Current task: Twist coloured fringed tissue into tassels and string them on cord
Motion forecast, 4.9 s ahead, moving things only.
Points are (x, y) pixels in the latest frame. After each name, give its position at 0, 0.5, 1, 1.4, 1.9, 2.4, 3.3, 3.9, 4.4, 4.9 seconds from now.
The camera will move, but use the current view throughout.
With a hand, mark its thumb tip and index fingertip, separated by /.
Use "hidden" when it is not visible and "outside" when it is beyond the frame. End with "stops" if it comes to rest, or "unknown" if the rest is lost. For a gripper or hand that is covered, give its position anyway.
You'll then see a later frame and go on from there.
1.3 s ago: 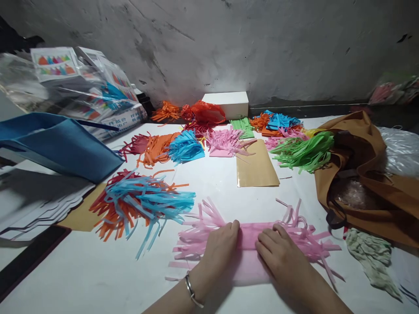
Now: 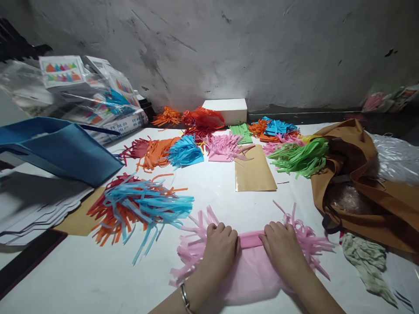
pink fringed tissue sheet: (251, 239) (249, 243) (249, 247) (252, 242) (247, 245) (251, 250) (250, 239) (250, 228) (250, 216) (330, 160)
left hand: (234, 236)/(234, 245) (240, 243)/(242, 239) (238, 250)/(241, 256) (236, 241)/(239, 247) (238, 249)/(244, 253) (240, 247)/(243, 253) (247, 246)/(245, 250) (256, 261)/(257, 247) (265, 287)/(274, 270) (243, 249)/(248, 228)
right hand: (265, 232)/(266, 240) (259, 241)/(257, 254) (262, 246)/(261, 255) (265, 241)/(262, 244) (253, 245)/(252, 255) (262, 248)/(262, 255) (260, 244)/(252, 251) unknown

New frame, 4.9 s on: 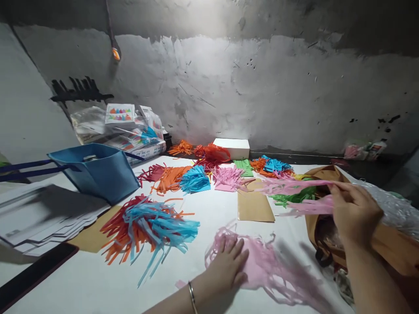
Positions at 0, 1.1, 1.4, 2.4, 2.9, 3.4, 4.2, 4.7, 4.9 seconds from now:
pink fringed tissue sheet: (308, 194) (274, 254) (277, 267) (294, 259) (296, 259) (295, 269) (246, 288) (247, 292) (247, 293)
left hand: (245, 280)/(250, 258) (283, 247)/(278, 250) (279, 251)/(280, 252) unknown
right hand: (327, 186)/(324, 187) (283, 255)/(276, 241) (283, 255)/(279, 266) (322, 266)/(304, 274) (322, 254)/(307, 265) (309, 250)/(302, 263) (244, 284)/(249, 303) (246, 292)/(249, 305) (246, 292)/(251, 308)

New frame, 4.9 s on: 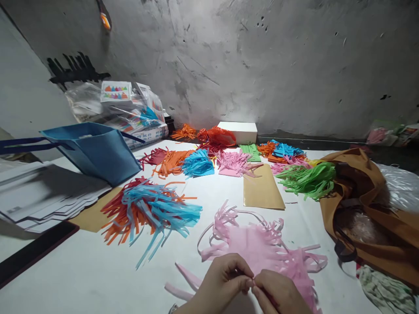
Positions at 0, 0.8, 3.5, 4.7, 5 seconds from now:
pink fringed tissue sheet: (253, 283) (253, 282) (145, 210) stops
pink fringed tissue sheet: (255, 248) (255, 248) (248, 269) stops
left hand: (250, 285)/(252, 284) (245, 282)/(251, 284) (232, 277)/(236, 283) (232, 277)/(235, 282) (228, 272)/(229, 280)
right hand: (252, 284)/(257, 300) (254, 283)/(258, 296) (264, 285)/(257, 291) (259, 284)/(256, 293) (264, 271)/(262, 282)

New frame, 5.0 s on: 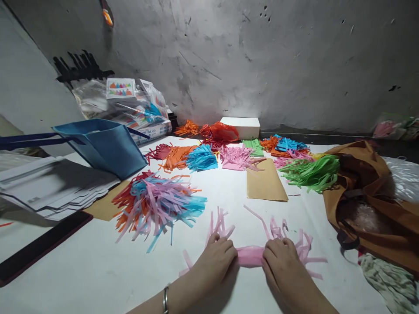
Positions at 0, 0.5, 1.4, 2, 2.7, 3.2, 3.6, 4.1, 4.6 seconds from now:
pink fringed tissue sheet: (250, 256) (249, 252) (250, 257) (250, 254) (246, 261) (252, 262) (252, 261) (253, 257) (283, 263)
left hand: (233, 258)/(234, 264) (231, 245)/(229, 253) (237, 254)/(236, 261) (233, 247)/(233, 253) (239, 259)/(240, 263) (239, 257)/(239, 262) (244, 258)/(242, 265) (249, 257)/(252, 263) (294, 271)/(280, 262)
right hand: (267, 257)/(265, 266) (271, 243)/(268, 250) (269, 255)/(262, 268) (266, 250)/(262, 254) (260, 256)/(255, 269) (265, 256)/(264, 263) (261, 261)/(258, 270) (264, 254)/(259, 265) (286, 256)/(280, 255)

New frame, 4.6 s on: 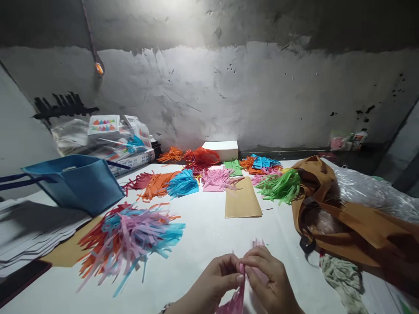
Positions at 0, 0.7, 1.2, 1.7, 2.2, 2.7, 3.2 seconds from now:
pink fringed tissue sheet: (242, 275) (266, 254) (298, 254) (299, 235) (300, 241) (298, 238) (295, 245)
left hand: (247, 279)/(241, 275) (259, 243)/(257, 250) (320, 217)/(316, 222) (337, 212)/(336, 208) (311, 212)/(321, 216) unknown
right hand: (245, 267)/(239, 267) (254, 251)/(252, 235) (309, 250)/(290, 250) (300, 202)/(299, 195) (313, 165)/(308, 167) (317, 173)/(307, 176) (285, 186)/(285, 185)

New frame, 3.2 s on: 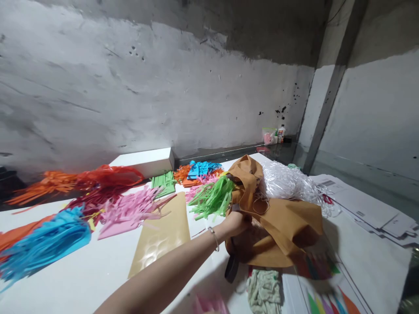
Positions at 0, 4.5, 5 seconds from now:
stack of blue fringed tissue: (47, 243) (39, 253) (12, 240)
stack of pink fringed tissue: (128, 212) (128, 212) (123, 220)

